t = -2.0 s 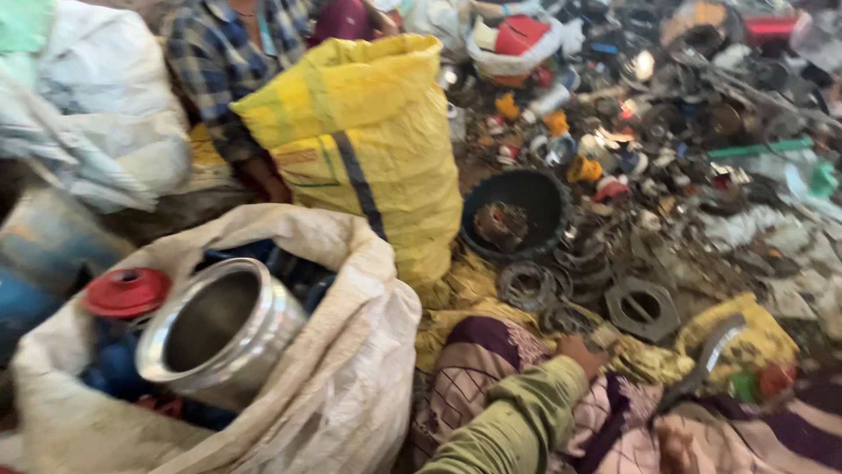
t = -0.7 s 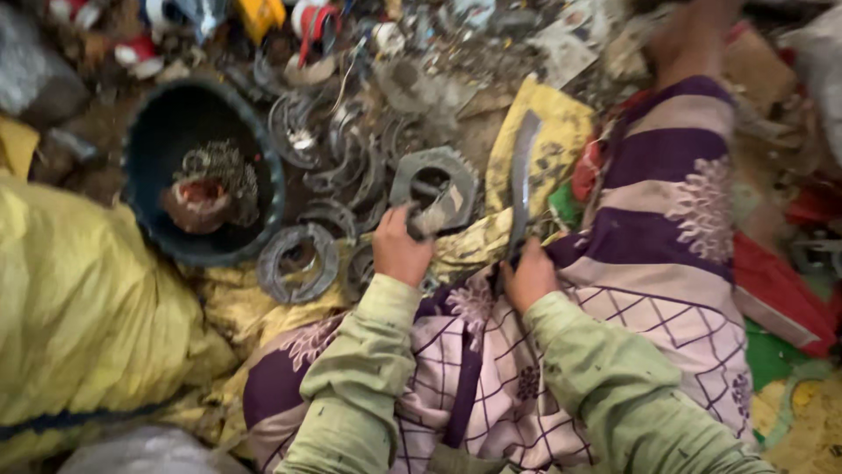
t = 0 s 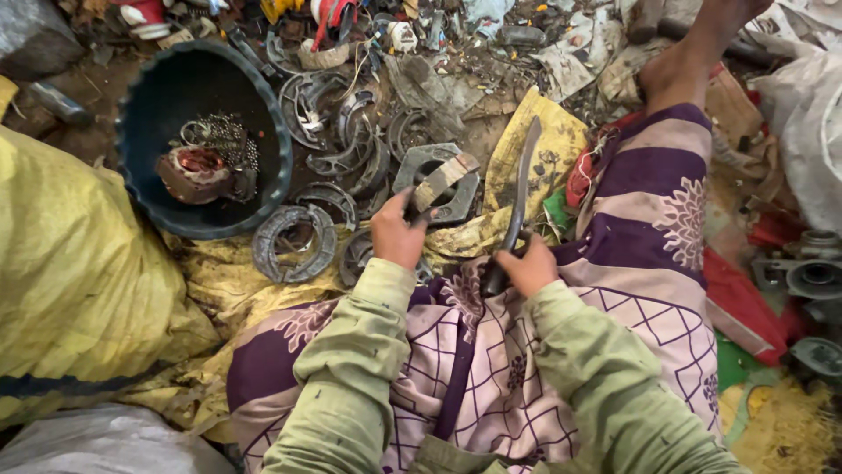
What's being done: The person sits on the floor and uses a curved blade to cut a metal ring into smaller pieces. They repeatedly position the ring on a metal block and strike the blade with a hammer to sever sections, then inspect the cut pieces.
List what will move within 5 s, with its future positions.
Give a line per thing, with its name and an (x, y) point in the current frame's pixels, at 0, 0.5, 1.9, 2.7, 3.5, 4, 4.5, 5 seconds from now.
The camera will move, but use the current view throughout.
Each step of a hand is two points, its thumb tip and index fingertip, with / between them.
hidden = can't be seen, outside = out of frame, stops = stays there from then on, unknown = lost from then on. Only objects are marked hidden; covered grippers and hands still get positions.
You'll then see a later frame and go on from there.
curved blade with dark handle: (518, 204) (537, 208) (477, 193) (507, 223) (506, 223) (510, 218) (576, 144) (539, 152)
curved metal ring segment (brake shoe): (441, 184) (452, 210) (448, 203) (410, 221) (419, 206) (426, 211) (441, 220) (443, 221)
left hand: (441, 201)/(417, 173) (443, 214)/(433, 184) (425, 206)/(433, 170) (451, 237)/(411, 236) (432, 226)/(421, 207) (429, 229)/(417, 210) (425, 234)/(422, 230) (432, 233)/(425, 233)
right hand: (495, 248)/(521, 228) (535, 233)/(523, 237) (503, 279)/(514, 276) (486, 269)/(493, 276) (496, 256)/(489, 269) (500, 261)/(506, 272) (549, 262)/(550, 265) (542, 276)/(539, 279)

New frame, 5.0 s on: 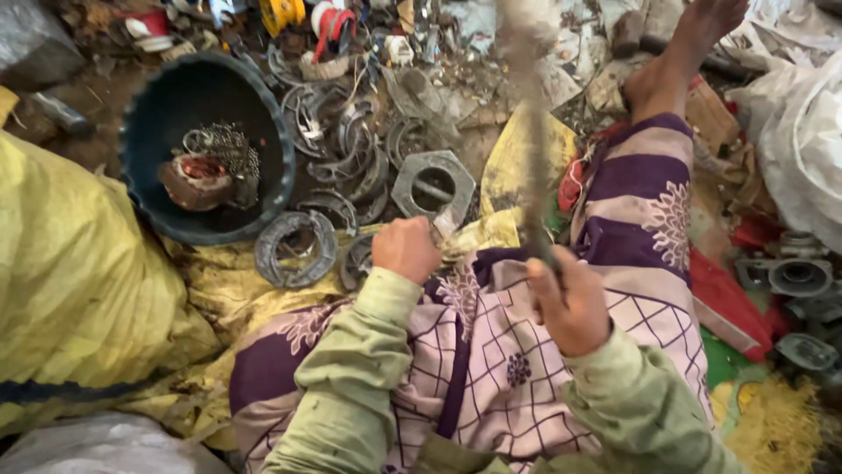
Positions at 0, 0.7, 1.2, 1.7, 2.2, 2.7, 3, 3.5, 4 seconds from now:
curved blade with dark handle: (533, 158) (454, 228) (450, 226) (476, 220) (511, 212) (512, 210) (447, 223) (450, 209) (489, 246)
left hand: (430, 238)/(423, 238) (427, 240)/(422, 239) (433, 248)/(420, 247) (426, 245)/(419, 242) (436, 253)/(424, 249) stops
right hand: (538, 277)/(535, 281) (491, 280)/(511, 283) (489, 297)/(507, 310) (500, 286)/(514, 286) (520, 279)/(526, 294) (521, 286)/(529, 294) (480, 286)/(503, 293) (489, 278)/(509, 285) (494, 279)/(505, 277)

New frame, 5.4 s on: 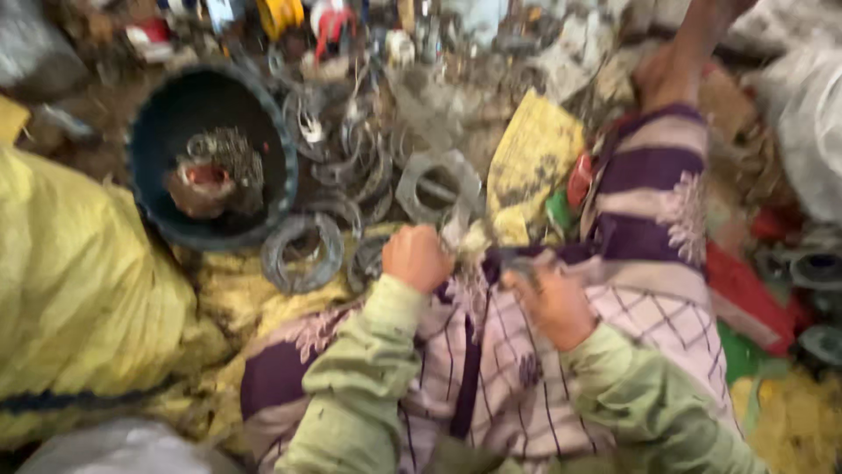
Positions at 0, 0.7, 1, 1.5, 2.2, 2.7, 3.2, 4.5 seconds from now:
curved blade with dark handle: (507, 257) (696, 247) (500, 211) (522, 234) (445, 213) (446, 210) (447, 212) (442, 218)
right hand: (508, 278)/(511, 265) (561, 284)/(555, 278) (528, 280)/(538, 282) (536, 283)/(539, 288) (491, 275)/(509, 274) (490, 276)/(510, 278) stops

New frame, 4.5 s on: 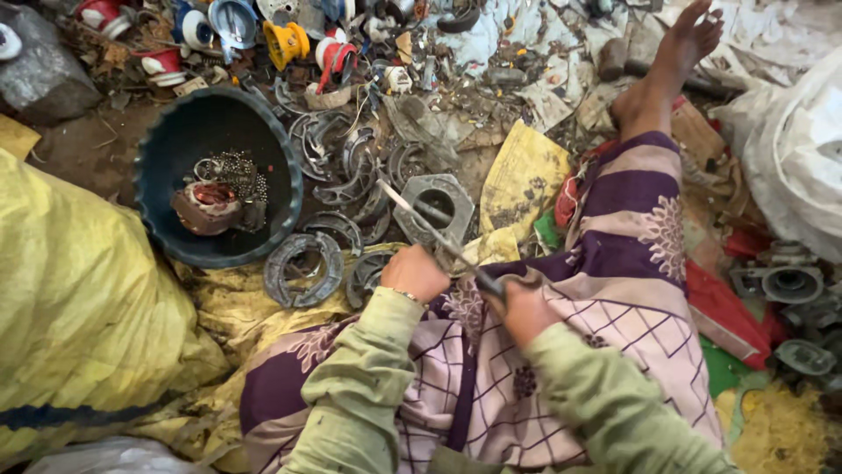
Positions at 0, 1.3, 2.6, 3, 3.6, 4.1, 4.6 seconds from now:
curved blade with dark handle: (438, 237) (441, 236) (665, 176) (533, 240) (675, 201) (692, 193) (631, 155)
right hand: (485, 295)/(509, 295) (488, 287)/(498, 284) (574, 280)/(555, 285) (537, 285)/(540, 283) (565, 282)/(554, 285) (582, 278)/(560, 277) (557, 275)/(542, 270)

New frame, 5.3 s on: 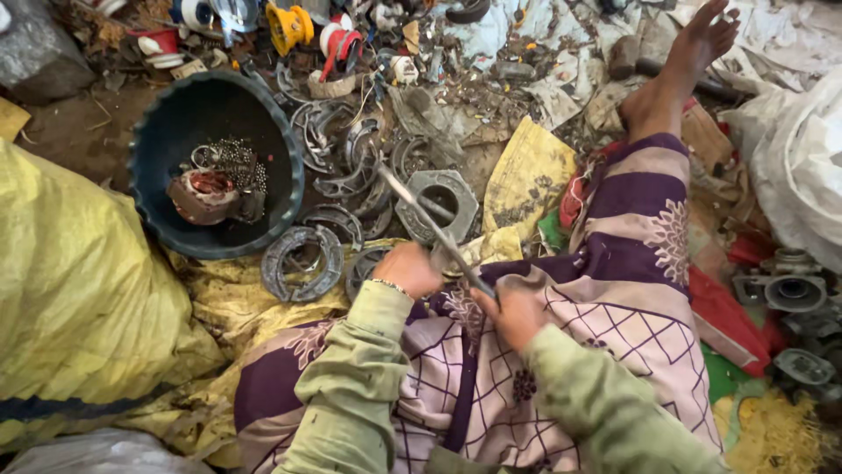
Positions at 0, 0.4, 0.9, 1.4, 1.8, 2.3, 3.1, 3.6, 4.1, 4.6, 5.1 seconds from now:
curved blade with dark handle: (437, 233) (540, 240) (568, 232) (674, 214) (567, 190) (510, 239) (464, 235) (463, 225) (468, 240) (434, 242) (436, 228)
curved metal ring segment (brake shoe): (442, 257) (441, 250) (443, 253) (442, 256) (441, 252) (439, 251) (434, 252) (433, 253) (430, 252) (424, 255) (426, 242)
right hand: (478, 288)/(485, 286) (504, 294)/(506, 294) (526, 289)/(518, 289) (550, 281)/(531, 289) (556, 281)/(535, 292) (525, 297)/(521, 297) (485, 287)/(499, 303) (481, 277)/(501, 307) (478, 280)/(492, 300) (461, 305)/(477, 315) (474, 285)/(494, 290)

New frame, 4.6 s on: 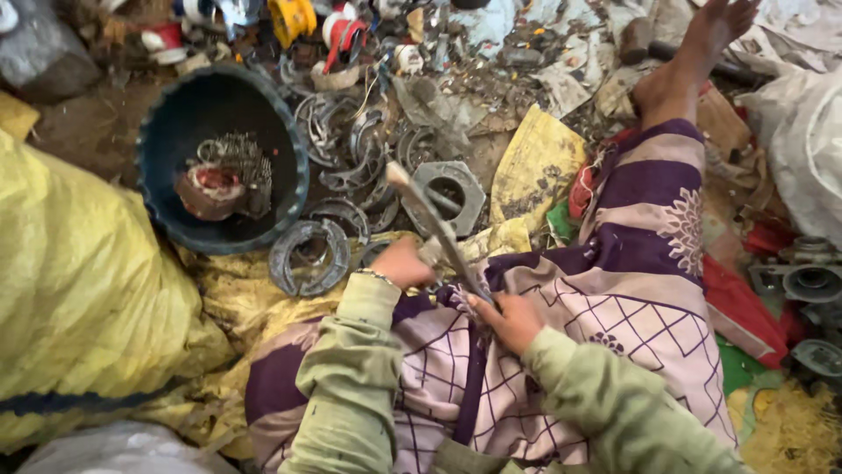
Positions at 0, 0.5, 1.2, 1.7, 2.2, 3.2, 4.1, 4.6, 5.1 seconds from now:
curved blade with dark handle: (441, 234) (443, 220) (506, 210) (479, 233) (474, 222) (488, 211) (536, 222) (528, 222) (519, 224)
curved metal ring segment (brake shoe): (432, 248) (433, 234) (434, 234) (438, 246) (441, 249) (443, 251) (299, 187) (231, 204) (309, 189)
left hand: (439, 273)/(427, 261) (445, 262)/(440, 248) (437, 261)/(430, 251) (425, 268)/(421, 257) (426, 272)/(420, 266) (430, 276)/(417, 268) (342, 188)/(298, 165) (257, 199)/(232, 184) (329, 185)/(328, 181)
right hand: (469, 297)/(485, 307) (482, 277)/(502, 282) (513, 259)/(516, 273) (494, 276)/(506, 294) (503, 280)/(518, 293) (513, 270)/(531, 282) (506, 251)/(513, 274) (493, 255)/(504, 270) (498, 261)/(519, 266)

